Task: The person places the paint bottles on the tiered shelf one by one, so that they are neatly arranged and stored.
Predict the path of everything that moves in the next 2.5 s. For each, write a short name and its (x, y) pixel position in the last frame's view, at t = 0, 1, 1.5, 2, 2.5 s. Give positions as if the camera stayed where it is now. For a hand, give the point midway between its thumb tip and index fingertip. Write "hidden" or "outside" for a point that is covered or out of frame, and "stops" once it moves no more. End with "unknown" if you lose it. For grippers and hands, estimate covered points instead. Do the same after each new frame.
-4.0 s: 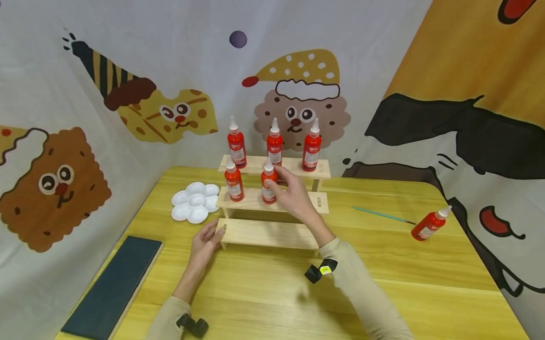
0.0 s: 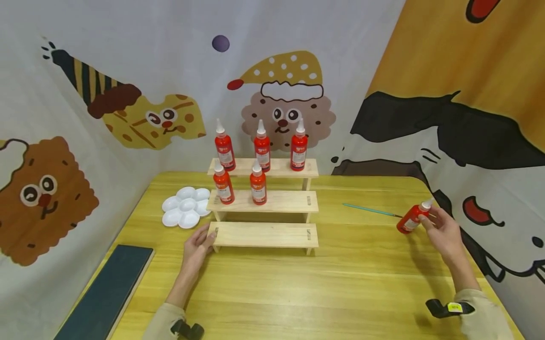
red paint bottle with white nozzle: (413, 218) (399, 200) (385, 197) (362, 194) (330, 193)
right hand: (425, 211) (412, 191) (397, 189) (372, 186) (338, 184)

